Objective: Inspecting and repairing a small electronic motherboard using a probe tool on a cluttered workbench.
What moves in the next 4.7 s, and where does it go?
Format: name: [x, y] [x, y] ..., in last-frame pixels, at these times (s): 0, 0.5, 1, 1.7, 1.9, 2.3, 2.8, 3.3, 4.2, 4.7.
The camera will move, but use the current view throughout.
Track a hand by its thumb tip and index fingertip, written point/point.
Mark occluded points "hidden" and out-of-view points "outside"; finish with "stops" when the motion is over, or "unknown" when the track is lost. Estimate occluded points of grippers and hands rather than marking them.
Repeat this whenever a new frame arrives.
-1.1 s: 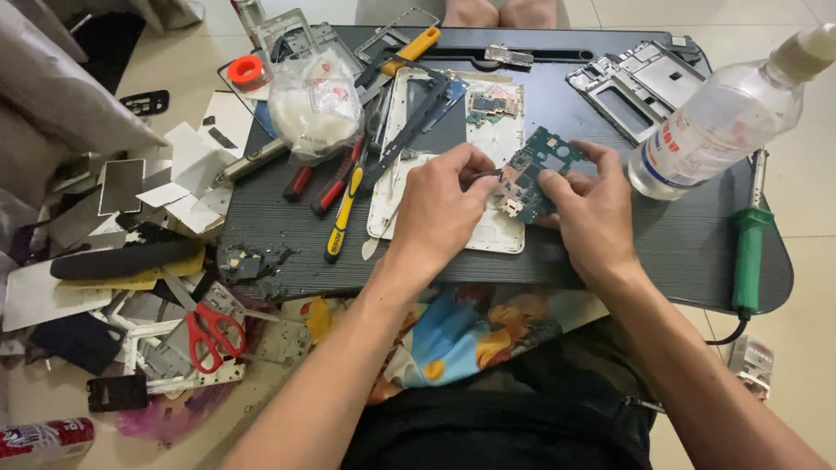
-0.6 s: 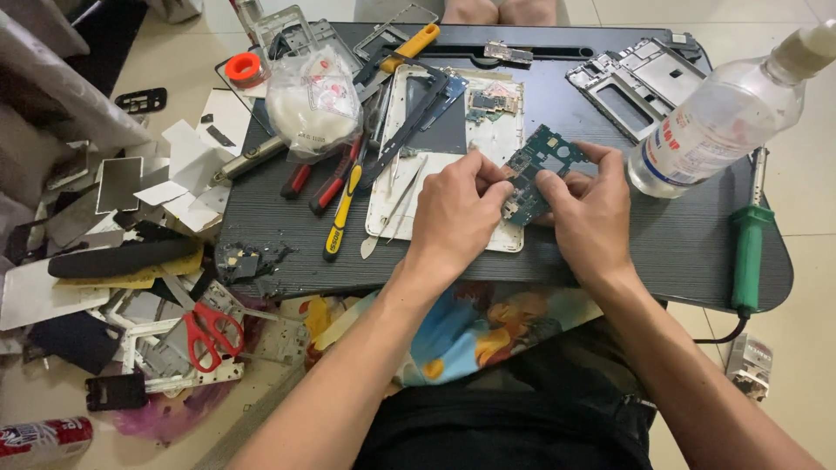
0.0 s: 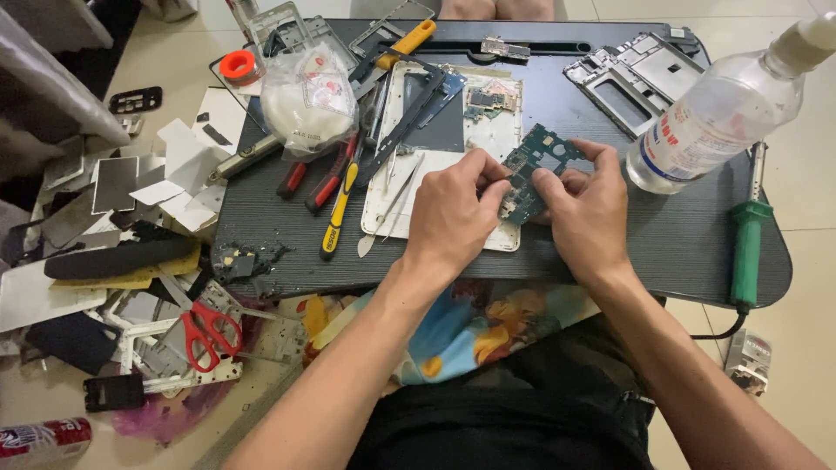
left hand: [506, 183]/[507, 179] [507, 192]/[507, 185] [488, 199]/[482, 198] [496, 193]/[497, 196] stops
right hand: [545, 176]/[576, 141] [544, 176]/[571, 141] [541, 176]/[564, 136] [542, 176]/[559, 138] stops

